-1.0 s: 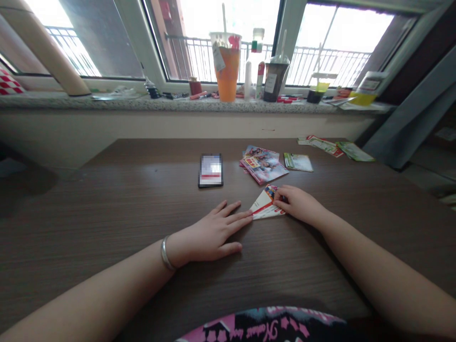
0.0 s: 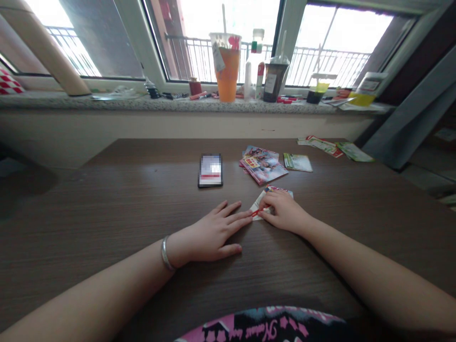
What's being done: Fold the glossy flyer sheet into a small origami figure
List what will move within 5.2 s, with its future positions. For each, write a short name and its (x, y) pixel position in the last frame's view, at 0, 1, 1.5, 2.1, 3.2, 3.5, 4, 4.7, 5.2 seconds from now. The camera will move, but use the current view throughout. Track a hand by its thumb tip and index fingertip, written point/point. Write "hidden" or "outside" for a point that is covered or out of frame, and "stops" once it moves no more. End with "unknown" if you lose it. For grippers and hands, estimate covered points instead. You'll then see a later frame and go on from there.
left hand: (242, 253)/(257, 220) (247, 241)/(253, 224) (247, 236)/(251, 228) (239, 235)/(249, 228) (231, 228)/(243, 229) (239, 239)/(257, 226) (244, 241)/(257, 223) (245, 239)/(255, 227) (242, 237)/(251, 228)
right hand: (259, 213)/(262, 213) (259, 210)/(264, 213) (259, 210)/(264, 212) (260, 211)/(264, 213) (261, 212)/(265, 213) (257, 212)/(262, 212) (258, 218)/(253, 221) (265, 219)/(260, 221) (277, 213)/(275, 217)

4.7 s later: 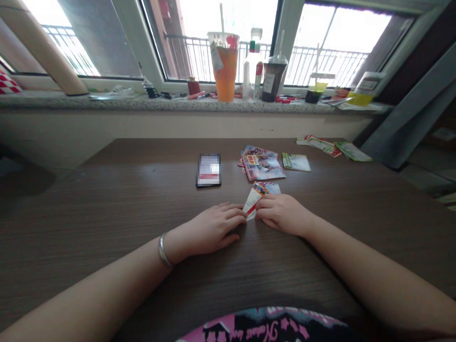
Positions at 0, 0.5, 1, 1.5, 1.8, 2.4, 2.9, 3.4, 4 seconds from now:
glossy folded flyer sheet: (259, 198) (259, 200) (260, 201) (259, 202) (257, 203) (250, 208) (250, 211) (246, 215) (247, 221)
left hand: (239, 238)/(250, 225) (237, 236)/(246, 227) (235, 236)/(244, 228) (234, 236)/(242, 228) (238, 239)/(242, 235) (241, 243)/(252, 208) (239, 253)/(249, 207) (238, 232)/(249, 213) (235, 227)/(247, 218)
right hand: (261, 217)/(256, 220) (273, 212)/(270, 216) (283, 209)/(278, 214) (287, 208)/(284, 214) (282, 205)/(279, 207) (264, 204)/(259, 200) (268, 200)/(257, 199) (269, 194)/(263, 205) (265, 220)/(254, 216)

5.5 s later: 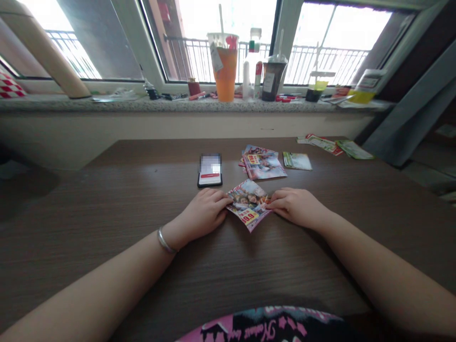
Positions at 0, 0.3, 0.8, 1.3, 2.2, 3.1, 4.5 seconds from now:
left hand: (228, 210)/(234, 203) (226, 205)/(222, 207) (227, 205)/(227, 196) (225, 205)/(228, 200) (223, 199)/(227, 199) (234, 221)/(245, 217) (240, 226)/(240, 220)
right hand: (270, 209)/(266, 210) (272, 205)/(270, 208) (266, 205)/(267, 200) (267, 207)/(266, 201) (271, 200)/(268, 200) (263, 215)/(258, 216) (264, 213)/(263, 216)

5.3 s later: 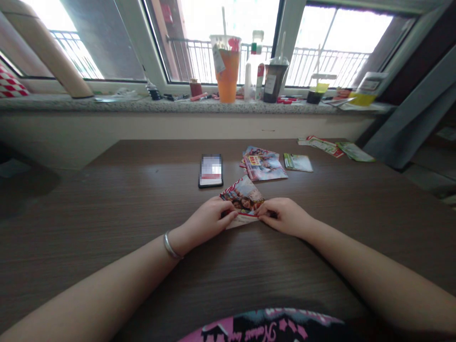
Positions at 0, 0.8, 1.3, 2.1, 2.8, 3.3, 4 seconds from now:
left hand: (238, 213)/(232, 220) (235, 212)/(226, 216) (232, 210)/(227, 212) (234, 219)/(238, 214) (234, 217)/(240, 210) (233, 216)/(236, 209) (238, 225)/(244, 211)
right hand: (261, 217)/(259, 220) (258, 221)/(254, 219) (258, 218)/(253, 217) (260, 213)/(258, 213) (260, 212)/(258, 211) stops

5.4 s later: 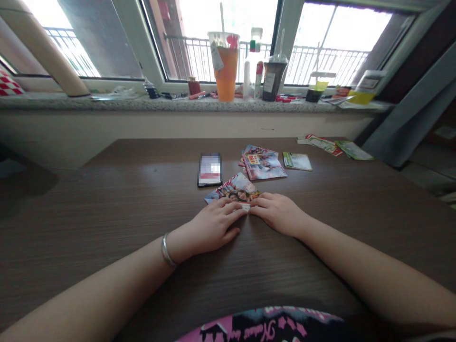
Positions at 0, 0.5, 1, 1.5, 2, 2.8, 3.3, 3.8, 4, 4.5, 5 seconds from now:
left hand: (240, 230)/(250, 213) (240, 230)/(249, 214) (239, 230)/(248, 216) (238, 231)/(246, 216) (238, 231)/(246, 216) (239, 230)/(247, 215) (241, 226)/(246, 215) (230, 221)/(236, 222) (223, 220)/(237, 221) (213, 219)/(230, 224) (208, 218)/(223, 226)
right hand: (256, 215)/(248, 212) (257, 213)/(250, 211) (265, 207)/(262, 210) (272, 204)/(271, 209) (273, 204)/(273, 209) (262, 213)/(251, 214) (260, 212)/(252, 213) (262, 214)/(253, 214) (262, 214)/(254, 215) (264, 213)/(257, 215) (265, 213)/(258, 214)

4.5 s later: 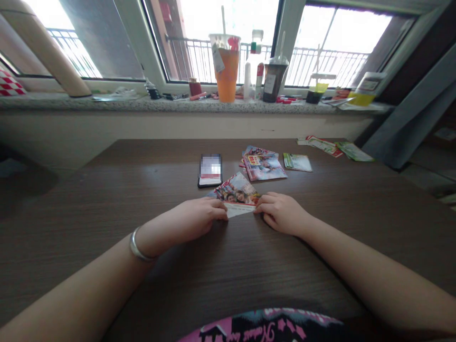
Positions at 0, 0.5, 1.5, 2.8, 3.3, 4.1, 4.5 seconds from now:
glossy folded flyer sheet: (238, 195) (239, 196) (242, 201) (240, 214) (239, 209) (249, 205) (255, 203)
left hand: (211, 218)/(229, 224) (206, 217)/(222, 226) (228, 224)/(231, 216) (237, 233)/(237, 205) (235, 224)/(241, 206) (234, 222)/(240, 215) (232, 239)/(247, 215)
right hand: (263, 213)/(256, 215) (265, 213)/(257, 215) (263, 208)/(252, 206) (256, 228)/(247, 216) (256, 223)/(248, 218) (257, 221)/(256, 222) (259, 217)/(256, 219)

